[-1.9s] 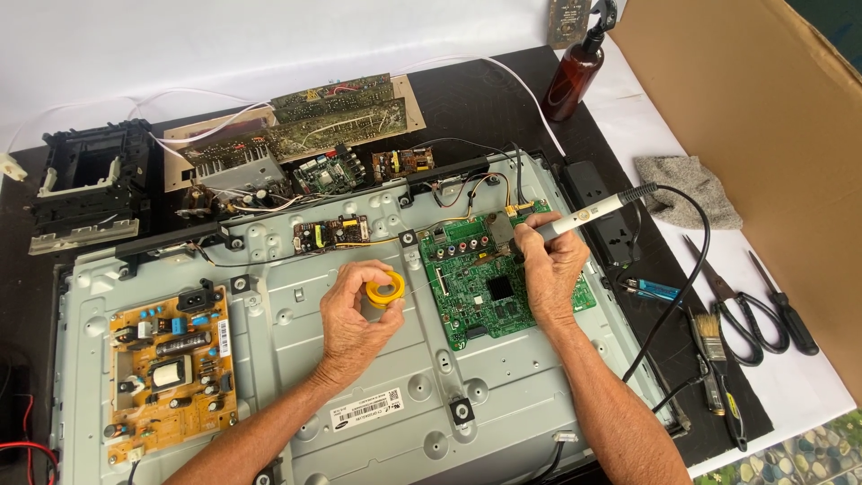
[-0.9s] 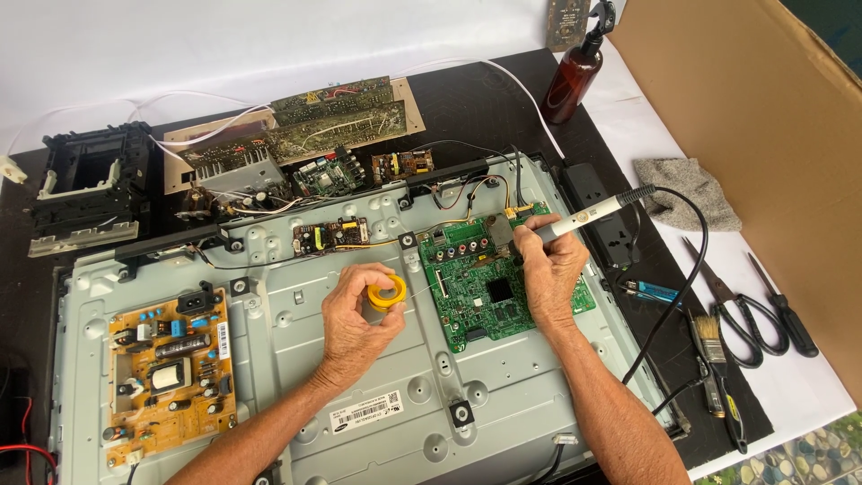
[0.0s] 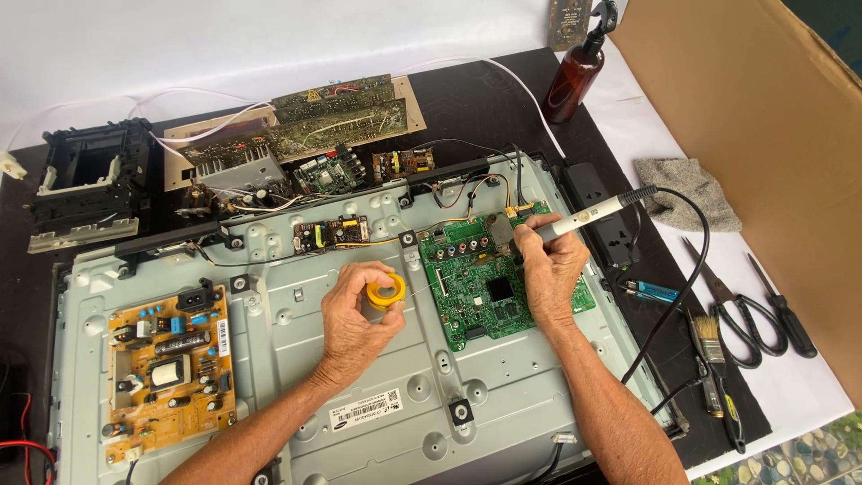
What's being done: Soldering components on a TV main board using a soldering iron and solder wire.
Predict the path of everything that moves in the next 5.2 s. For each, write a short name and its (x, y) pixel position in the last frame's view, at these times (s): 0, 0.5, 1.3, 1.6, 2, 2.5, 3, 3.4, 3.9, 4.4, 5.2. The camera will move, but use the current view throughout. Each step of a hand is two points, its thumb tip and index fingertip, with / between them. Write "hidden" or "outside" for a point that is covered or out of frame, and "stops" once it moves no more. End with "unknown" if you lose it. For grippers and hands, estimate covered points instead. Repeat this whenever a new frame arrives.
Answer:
left hand: (400, 304)/(388, 286) (398, 303)/(389, 286) (397, 302)/(391, 286) (396, 302)/(388, 286) (396, 304)/(382, 278) (399, 304)/(380, 273) stops

